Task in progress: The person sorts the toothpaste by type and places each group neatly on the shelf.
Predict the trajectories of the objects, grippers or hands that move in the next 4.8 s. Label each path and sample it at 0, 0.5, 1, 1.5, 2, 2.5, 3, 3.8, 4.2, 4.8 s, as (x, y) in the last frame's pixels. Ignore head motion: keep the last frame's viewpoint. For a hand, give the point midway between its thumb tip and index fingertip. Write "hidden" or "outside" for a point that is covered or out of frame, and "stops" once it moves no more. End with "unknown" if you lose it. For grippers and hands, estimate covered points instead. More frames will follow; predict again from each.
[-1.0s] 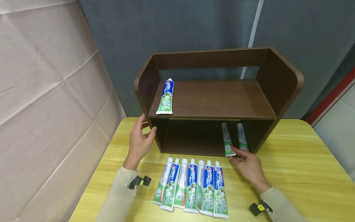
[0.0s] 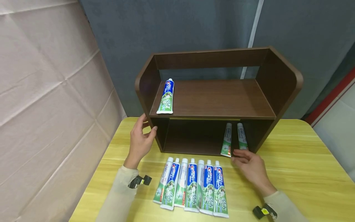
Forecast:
blue and green Crest toothpaste tube: (220, 189) (220, 189) (220, 189) (220, 189) (220, 189) (220, 190) (220, 191) (221, 190) (221, 186) (221, 181)
right hand: (234, 156) (232, 162) (227, 167) (220, 173) (218, 177) (217, 179) (216, 179) (217, 177) (218, 172) (218, 164)

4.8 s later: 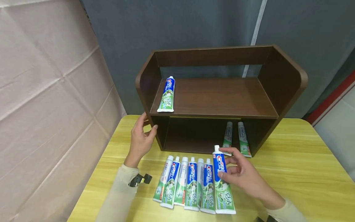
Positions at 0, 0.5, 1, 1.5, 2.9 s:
blue and green Crest toothpaste tube: (222, 181) (222, 173) (217, 158) (209, 141) (195, 94)
right hand: (219, 163) (220, 154) (219, 141) (212, 125) (198, 76)

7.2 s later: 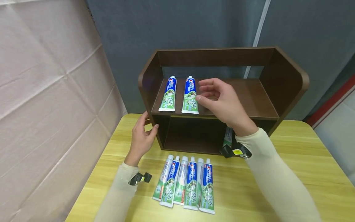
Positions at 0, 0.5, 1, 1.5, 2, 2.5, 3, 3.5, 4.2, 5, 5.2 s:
right hand: (198, 90) (204, 101) (210, 113) (213, 126) (213, 135) (213, 143) (212, 148) (213, 155) (211, 163) (208, 169) (207, 171)

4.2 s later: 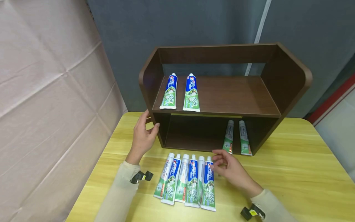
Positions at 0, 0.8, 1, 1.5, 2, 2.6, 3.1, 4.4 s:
blue and green Crest toothpaste tube: (209, 184) (209, 184) (209, 184) (209, 185) (208, 185) (210, 183) (212, 180) (218, 174)
right hand: (212, 161) (209, 167) (208, 168) (207, 170) (206, 168) (206, 167) (209, 165) (216, 155)

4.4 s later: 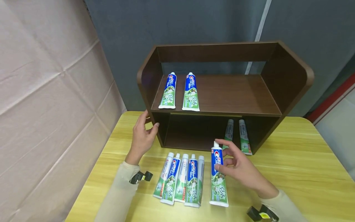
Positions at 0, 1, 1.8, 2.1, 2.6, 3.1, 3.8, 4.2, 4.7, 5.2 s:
blue and green Crest toothpaste tube: (218, 175) (221, 170) (222, 159) (224, 151) (225, 137) (225, 122) (221, 107) (220, 97) (217, 87) (213, 87)
right hand: (216, 155) (219, 148) (222, 134) (223, 127) (226, 112) (225, 98) (220, 83) (219, 73) (217, 64) (212, 66)

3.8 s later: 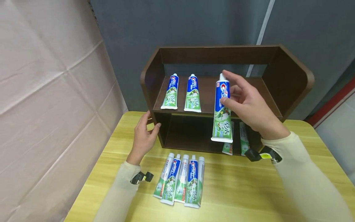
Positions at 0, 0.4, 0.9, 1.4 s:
blue and green Crest toothpaste tube: (222, 109) (221, 98) (219, 89) (215, 89)
right hand: (222, 85) (221, 75) (219, 66) (214, 68)

